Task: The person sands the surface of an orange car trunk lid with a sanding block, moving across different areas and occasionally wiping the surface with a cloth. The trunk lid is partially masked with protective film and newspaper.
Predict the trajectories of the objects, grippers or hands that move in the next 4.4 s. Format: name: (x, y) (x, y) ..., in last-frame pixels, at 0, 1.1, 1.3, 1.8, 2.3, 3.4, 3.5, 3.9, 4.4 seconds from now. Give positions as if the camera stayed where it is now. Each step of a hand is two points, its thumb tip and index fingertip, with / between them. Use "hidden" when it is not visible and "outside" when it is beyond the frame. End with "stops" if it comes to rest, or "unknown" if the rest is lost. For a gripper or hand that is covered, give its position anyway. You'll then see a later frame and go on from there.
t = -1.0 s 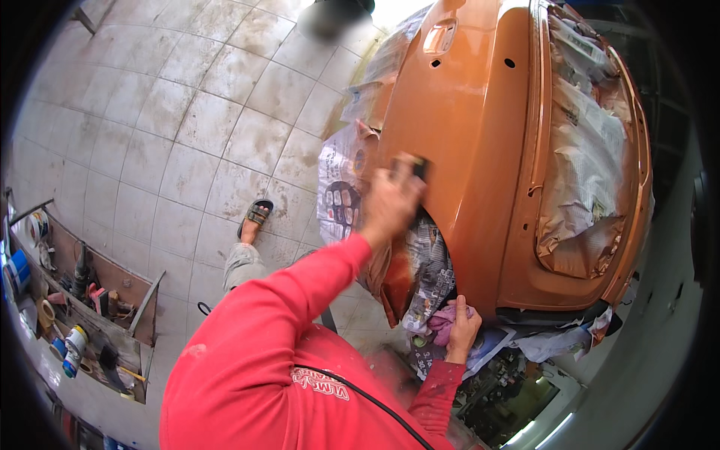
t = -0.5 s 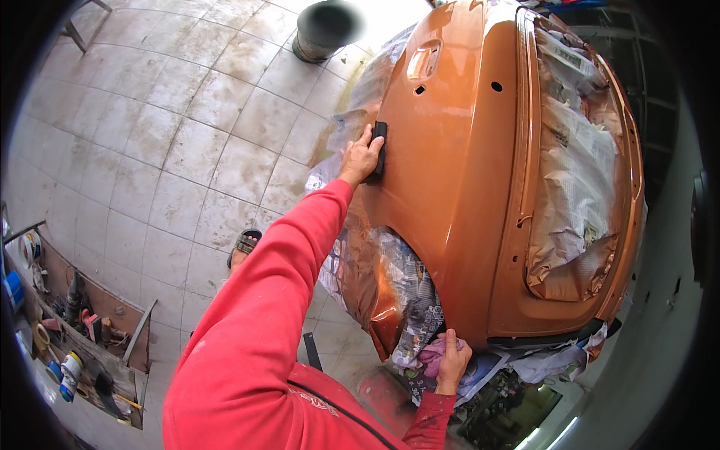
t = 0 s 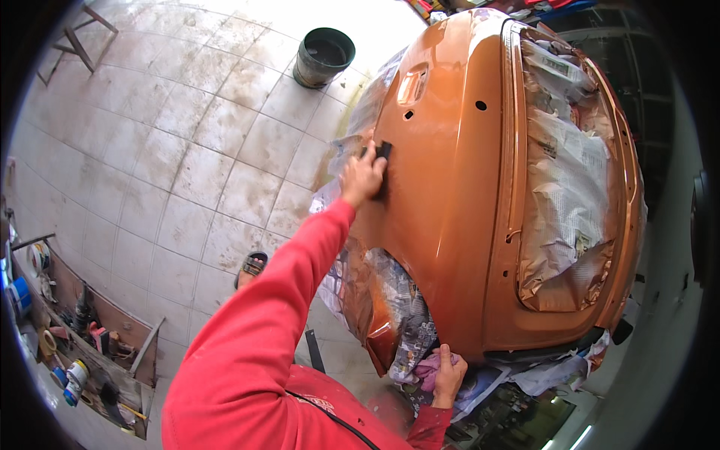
black sanding block: (381, 157) (403, 208) (398, 134) (396, 113) (384, 124) (364, 215) (358, 234) (378, 166) (395, 127)
purple cloth: (430, 369) (474, 337) (492, 129) (497, 137) (502, 132) (498, 130) (499, 136) (506, 106) (514, 95)
left hand: (382, 163)/(369, 146) (408, 205)/(401, 176) (398, 124)/(386, 112) (396, 108)/(389, 96) (382, 129)/(382, 116) (365, 207)/(358, 187) (360, 219)/(355, 203) (379, 161)/(372, 143) (396, 122)/(391, 109)
right hand: (445, 346)/(436, 355) (485, 310)/(496, 309) (492, 156)/(510, 123) (499, 146)/(512, 121) (504, 140)/(516, 114) (496, 141)/(515, 115) (497, 145)/(515, 122) (511, 106)/(513, 88) (516, 93)/(521, 81)

